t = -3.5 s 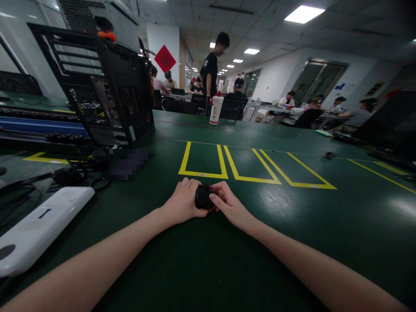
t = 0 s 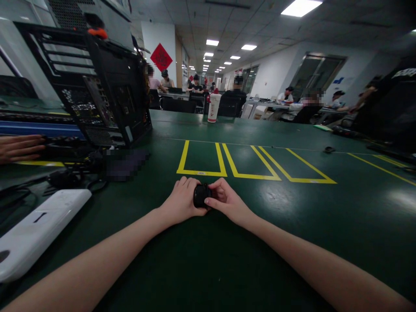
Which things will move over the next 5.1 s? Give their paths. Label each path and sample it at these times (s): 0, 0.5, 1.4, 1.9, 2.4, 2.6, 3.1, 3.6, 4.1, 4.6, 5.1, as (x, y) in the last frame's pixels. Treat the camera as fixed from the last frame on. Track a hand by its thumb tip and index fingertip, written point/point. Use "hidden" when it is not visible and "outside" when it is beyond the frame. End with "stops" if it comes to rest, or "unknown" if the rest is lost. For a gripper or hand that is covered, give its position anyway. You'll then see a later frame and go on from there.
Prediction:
left hand: (207, 209)/(202, 188) (206, 206)/(201, 172) (210, 207)/(218, 181) (210, 204)/(212, 179) (210, 205)/(212, 181) (210, 206)/(212, 181) (210, 205)/(211, 182) (211, 207)/(207, 174) (211, 207)/(208, 182) stops
right hand: (207, 202)/(210, 192) (206, 201)/(209, 191) (206, 197)/(207, 187) (207, 196)/(205, 189) (208, 196)/(205, 189) (209, 193)/(207, 189) (208, 194)/(205, 189) (208, 196)/(205, 188) (209, 196)/(206, 190) (210, 197)/(206, 191) (210, 203)/(207, 190)

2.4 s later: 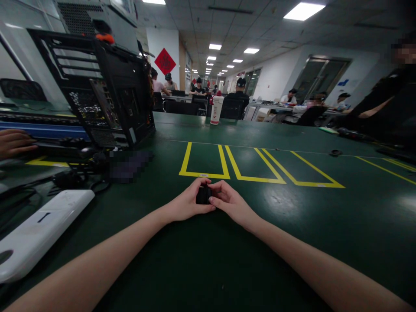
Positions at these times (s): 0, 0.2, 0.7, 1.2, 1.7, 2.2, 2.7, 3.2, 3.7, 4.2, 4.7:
left hand: (213, 208)/(215, 183) (213, 209)/(215, 183) (213, 208)/(214, 184) (214, 210)/(210, 176) (214, 210)/(211, 184) stops

